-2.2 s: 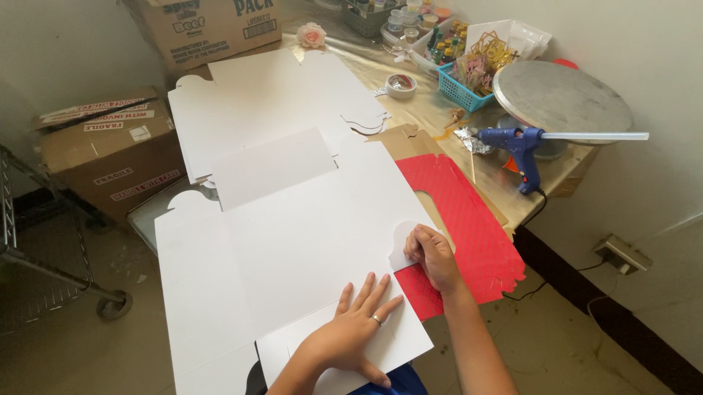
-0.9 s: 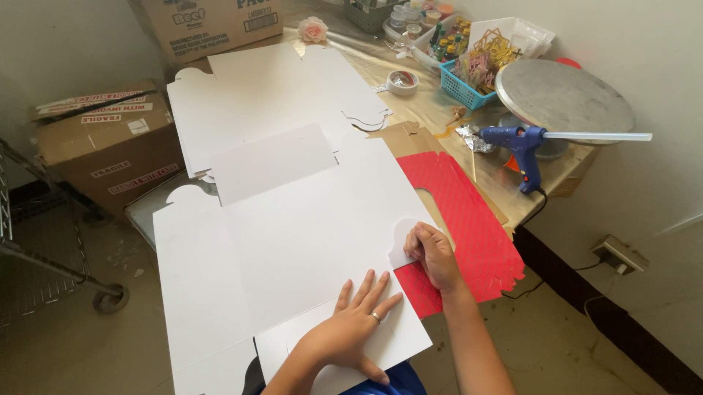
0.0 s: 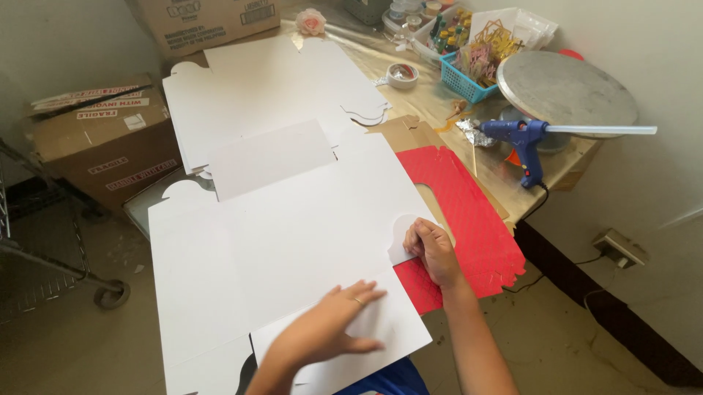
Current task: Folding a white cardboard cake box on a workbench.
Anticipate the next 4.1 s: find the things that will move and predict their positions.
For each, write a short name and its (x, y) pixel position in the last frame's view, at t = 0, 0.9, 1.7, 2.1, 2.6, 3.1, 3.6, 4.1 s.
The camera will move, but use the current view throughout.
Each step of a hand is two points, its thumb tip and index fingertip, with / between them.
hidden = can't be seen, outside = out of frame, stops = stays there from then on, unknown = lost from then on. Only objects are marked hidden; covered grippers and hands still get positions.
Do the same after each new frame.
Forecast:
white cardboard cake box blank: (303, 242) (312, 227) (297, 240) (292, 245) (276, 235) (274, 242) stops
left hand: (374, 366)/(383, 296) (193, 306)/(161, 287) (275, 258)/(258, 228) (373, 257)/(372, 223) (360, 222)/(356, 194) (382, 267)/(392, 236) (387, 257)/(383, 217) (377, 250)/(375, 222)
right hand: (419, 223)/(418, 244) (355, 285)/(352, 253) (416, 186)/(422, 173) (395, 196)/(414, 163) (389, 243)/(422, 197) (399, 201)/(409, 183) (386, 195)/(394, 177) (389, 228)/(378, 204)

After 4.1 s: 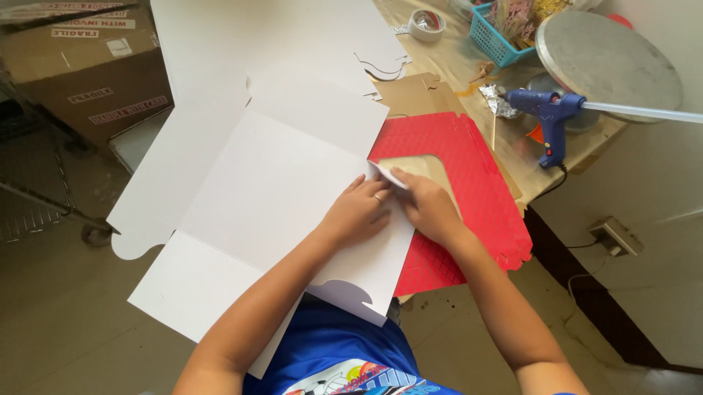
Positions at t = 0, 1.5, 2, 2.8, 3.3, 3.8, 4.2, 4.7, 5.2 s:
left hand: (387, 220)/(388, 189) (391, 214)/(385, 180) (392, 216)/(386, 182) (392, 216)/(378, 176) (386, 210)/(372, 170) (382, 207)/(369, 171) (381, 207)/(368, 169) (378, 206)/(369, 170) (381, 209)/(361, 165)
right hand: (404, 198)/(395, 170) (431, 118)/(439, 148) (403, 149)/(416, 172) (397, 119)/(410, 146) (375, 147)/(388, 167) (434, 99)/(437, 134) (372, 138)/(387, 159) (386, 130)/(399, 154) (360, 140)/(371, 160)

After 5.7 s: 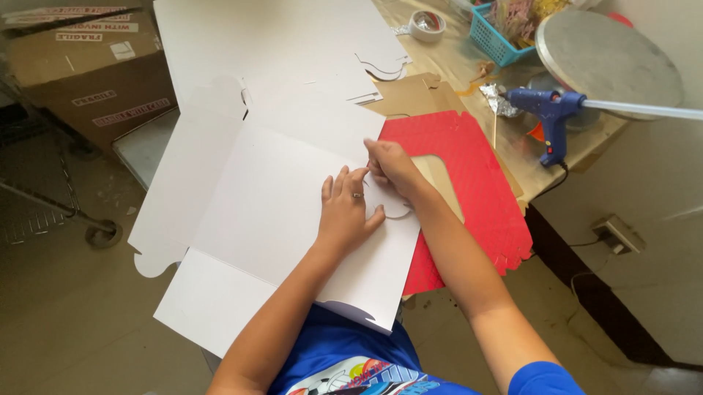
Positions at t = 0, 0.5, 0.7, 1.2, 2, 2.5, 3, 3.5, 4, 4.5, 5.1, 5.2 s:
left hand: (380, 208)/(364, 170) (380, 207)/(369, 185) (379, 207)/(368, 185) (379, 207)/(367, 184) (377, 207)/(361, 177) (377, 209)/(361, 179) (371, 208)/(356, 177) (375, 212)/(359, 183) (382, 211)/(368, 181) stops
right hand: (378, 134)/(385, 156) (394, 130)/(399, 155) (384, 134)/(386, 159) (377, 136)/(382, 161) (365, 146)/(370, 160) (417, 88)/(424, 117) (353, 133)/(364, 153) (338, 146)/(349, 164) (354, 141)/(361, 162) (356, 145)/(363, 166) (464, 82)/(461, 121) (450, 100)/(449, 133)

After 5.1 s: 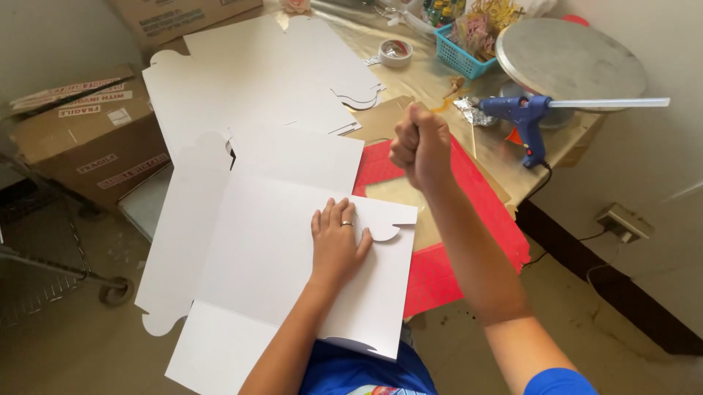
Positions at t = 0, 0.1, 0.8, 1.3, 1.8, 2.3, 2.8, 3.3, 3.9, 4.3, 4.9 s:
white cardboard cake box blank: (272, 250) (273, 251) (272, 248) (272, 247) (271, 251) (270, 248) (271, 249) (307, 248) (335, 231) stops
left hand: (366, 232)/(348, 206) (367, 231)/(349, 206) (366, 231)/(348, 205) (365, 232)/(347, 206) (363, 231)/(346, 206) (362, 230)/(345, 205) (362, 231)/(345, 205) (405, 248)/(398, 220) (403, 264)/(415, 240) (365, 251)/(380, 228) (370, 227)/(363, 203)
right hand: (416, 109)/(421, 144) (408, 126)/(413, 155) (368, 168)/(381, 187) (450, 124)/(453, 157) (380, 166)/(395, 184) (370, 187)/(381, 204) (388, 168)/(399, 191) (373, 186)/(388, 190) (361, 204)/(362, 179) (367, 195)/(369, 172) (350, 193)/(341, 176)

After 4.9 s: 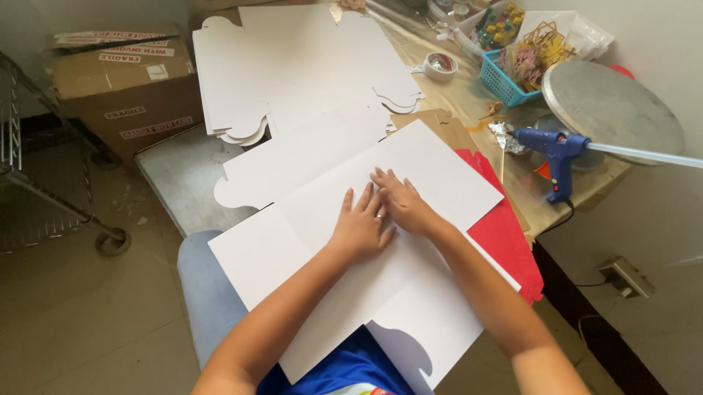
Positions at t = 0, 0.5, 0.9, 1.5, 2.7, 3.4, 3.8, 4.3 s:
white cardboard cake box blank: (357, 230) (361, 234) (360, 239) (358, 241) (387, 244) stops
left hand: (392, 229)/(388, 204) (398, 239)/(394, 205) (400, 240)/(392, 203) (400, 240)/(393, 204) (431, 260)/(419, 214) (385, 214)/(369, 178) stops
right hand: (380, 191)/(372, 173) (376, 189)/(363, 179) (383, 179)/(379, 166) (385, 184)/(375, 168) (397, 127)/(413, 110) (409, 131)/(432, 113) (397, 125)/(426, 125) (420, 122)/(430, 114)

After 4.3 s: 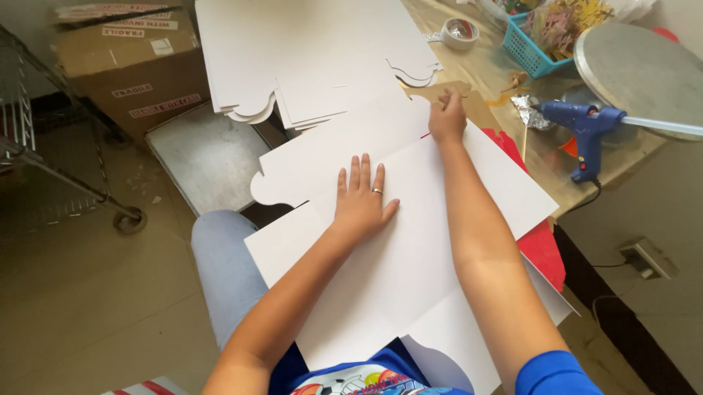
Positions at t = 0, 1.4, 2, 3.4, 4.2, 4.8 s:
white cardboard cake box blank: (398, 234) (398, 234) (396, 234) (406, 240) stops
left hand: (396, 204)/(378, 167) (395, 211)/(378, 174) (394, 212)/(377, 174) (238, 185)/(257, 179) (276, 162)/(252, 152) (237, 190)/(255, 181)
right hand: (436, 103)/(447, 94) (416, 102)/(433, 83) (410, 106)/(412, 85) (413, 113)/(434, 95) (380, 139)/(413, 97) (403, 119)/(423, 99)

